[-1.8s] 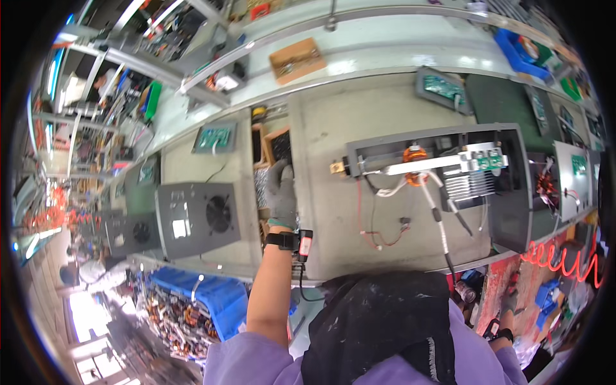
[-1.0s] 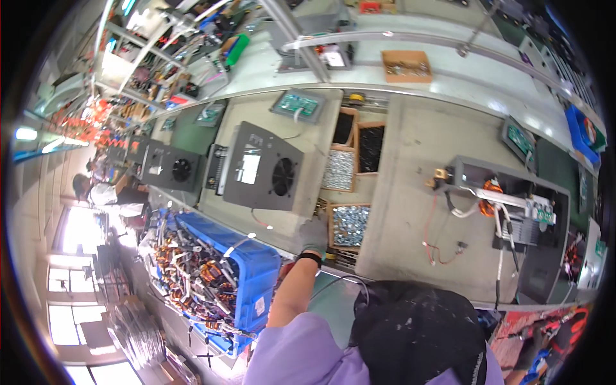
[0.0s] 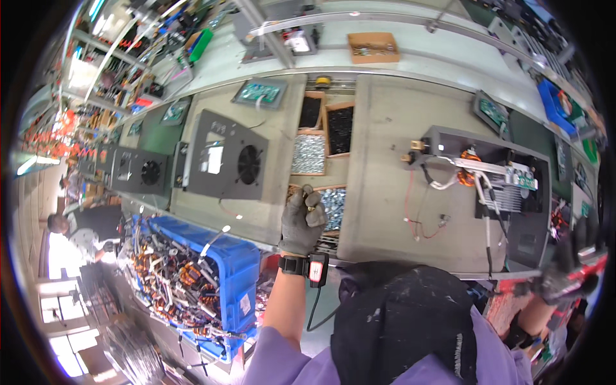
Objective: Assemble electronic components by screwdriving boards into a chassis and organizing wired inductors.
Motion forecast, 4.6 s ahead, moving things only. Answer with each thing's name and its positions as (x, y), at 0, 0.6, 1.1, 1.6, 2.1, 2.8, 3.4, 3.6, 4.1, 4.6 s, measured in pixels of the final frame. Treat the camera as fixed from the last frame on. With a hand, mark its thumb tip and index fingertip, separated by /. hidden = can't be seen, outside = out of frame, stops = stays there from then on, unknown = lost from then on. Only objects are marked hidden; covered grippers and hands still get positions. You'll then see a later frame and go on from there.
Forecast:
red pneumatic screwdriver: (568, 284) (572, 215) (571, 226) (576, 236) (565, 222) (566, 190) (565, 184) (567, 185) (565, 181) (564, 172)
handful of brass screws: (310, 206) (474, 197) (478, 221) hidden hidden hidden hidden hidden hidden hidden
white inductor lead with black sleeve: (498, 212) (498, 212) (498, 212) (497, 218) (494, 219) (508, 178) (509, 176) (506, 167) (507, 166) (508, 160)
left hand: (299, 191)/(309, 190) (470, 184)/(477, 194) (483, 187)/(490, 225) (484, 215)/(490, 203) (479, 211)/(487, 208) (495, 178)/(499, 171) (504, 180)/(501, 171) (499, 165)/(496, 160) (498, 162)/(497, 158) (506, 157)/(505, 159)

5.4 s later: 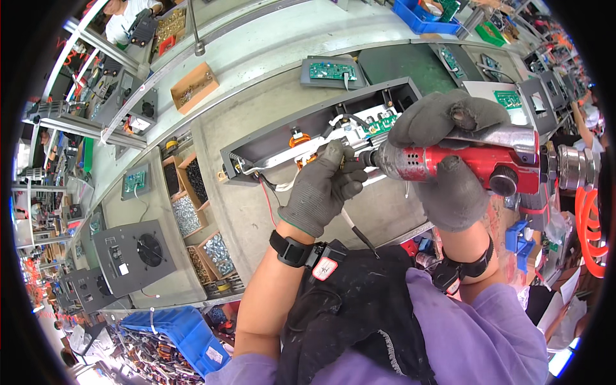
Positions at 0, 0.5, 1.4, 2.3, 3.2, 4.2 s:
red pneumatic screwdriver: (462, 162) (458, 186) (482, 198) (463, 67) (456, 88) (503, 136)
white inductor lead with black sleeve: (348, 219) (348, 219) (345, 214) (296, 123) (373, 128) (351, 120)
left hand: (332, 143)/(349, 151) (337, 136)/(352, 152) (345, 168)/(348, 175) (293, 105)/(312, 123) (369, 126)/(364, 118) (339, 118)/(337, 115)
right hand: (438, 164)/(446, 111) (402, 191)/(418, 133) (483, 205)/(495, 153) (489, 59)/(474, 13) (429, 79)/(439, 60) (486, 132)/(488, 106)

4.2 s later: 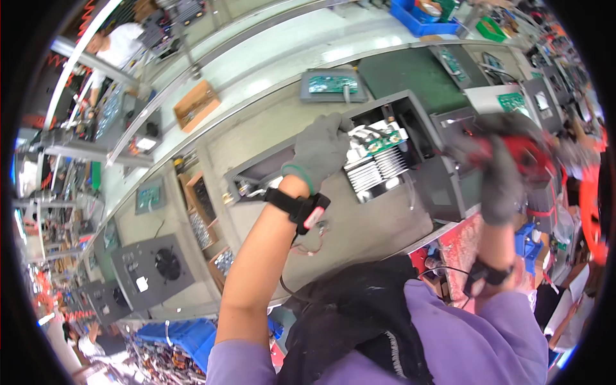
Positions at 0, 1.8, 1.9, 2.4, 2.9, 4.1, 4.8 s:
red pneumatic screwdriver: (505, 154) hidden hidden hidden (455, 208) hidden hidden
silver long-shaft pneumatic wrench: (171, 14) outside (365, 58) (383, 120) (381, 121) (408, 57) outside
left hand: (341, 138)/(340, 134) (244, 220)/(222, 203) (259, 209)/(223, 186) (268, 196)/(236, 173) (269, 196)/(235, 175) (264, 195)/(236, 169) (269, 195)/(240, 172)
right hand: (487, 151)/(490, 123) outside (407, 3)/outside (401, 90)/(394, 91) (397, 90)/(391, 94) (417, 17)/(407, 15) unknown

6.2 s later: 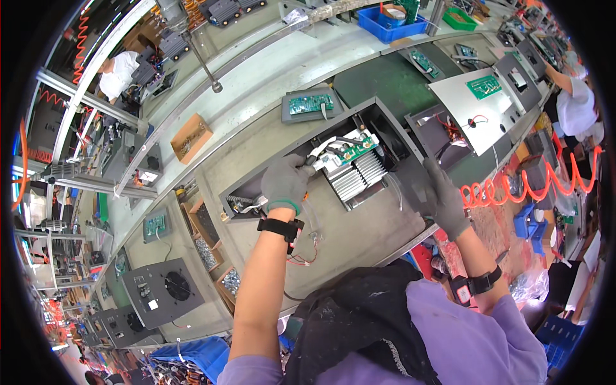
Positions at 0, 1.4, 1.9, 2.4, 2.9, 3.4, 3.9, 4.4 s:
red pneumatic screwdriver: (486, 214) (486, 214) (486, 214) (486, 214) (486, 214) (486, 214) (486, 214) (470, 233)
left hand: (309, 170)/(303, 164) (250, 281)/(248, 279) (251, 278)/(254, 277) (265, 281)/(263, 282) (239, 263)/(239, 262) (247, 263)/(248, 252) (243, 282)/(233, 269) (290, 296)/(267, 266)
right hand: (432, 188)/(430, 162) (465, 200)/(470, 184) (448, 205)/(453, 203) (468, 196)/(468, 187) (480, 182)/(487, 173) (465, 236)/(475, 222) (431, 249)/(439, 245) (466, 251)/(477, 243)

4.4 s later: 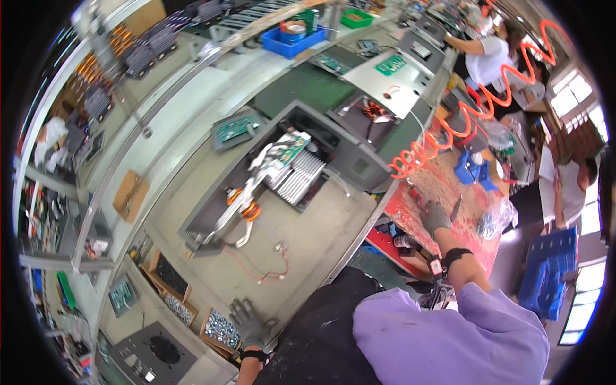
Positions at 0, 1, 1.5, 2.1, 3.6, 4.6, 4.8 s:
red pneumatic screwdriver: (418, 197) (425, 179) (407, 174) (441, 210) hidden hidden hidden
left hand: (277, 321)/(242, 301) (284, 318)/(249, 314) (278, 314)/(234, 302) (303, 258)/(301, 238) outside outside outside
right hand: (421, 214)/(428, 203) (417, 200)/(411, 192) (396, 194)/(394, 189) (419, 253)/(430, 238) outside outside outside

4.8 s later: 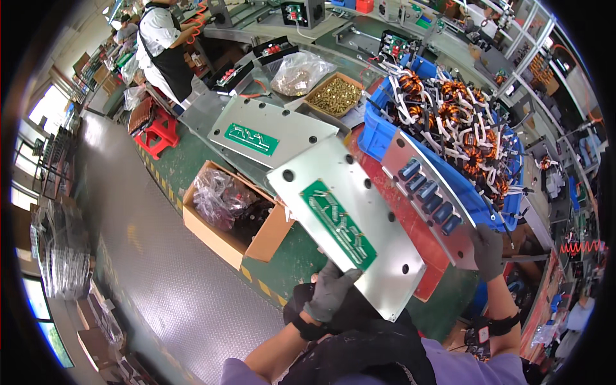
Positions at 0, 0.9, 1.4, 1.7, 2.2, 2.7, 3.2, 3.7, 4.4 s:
metal panel with green capacitor board: (430, 200) (469, 214) (545, 271) (569, 258) (573, 144) (497, 47) (444, 54) (439, 70) (449, 76)
metal panel with green capacitor board: (346, 223) (322, 138) (440, 153) (520, 185) (539, 143) (476, 173) (513, 186) (511, 189) (517, 79)
left hand: (359, 271)/(355, 250) (286, 168)/(293, 157) (429, 195)/(407, 181) (529, 216)/(509, 189) (556, 181)/(536, 153) (500, 246)/(498, 227) (554, 240)/(545, 238) (548, 234)/(546, 240) (544, 101)/(519, 90)
right hand: (478, 234)/(477, 232) (483, 304)/(485, 300) (534, 333)/(533, 333) (561, 308)/(561, 304) (585, 185)/(582, 180) (515, 53)/(513, 50) (475, 61)/(473, 60) (475, 81)/(471, 77) (527, 92)/(519, 91)

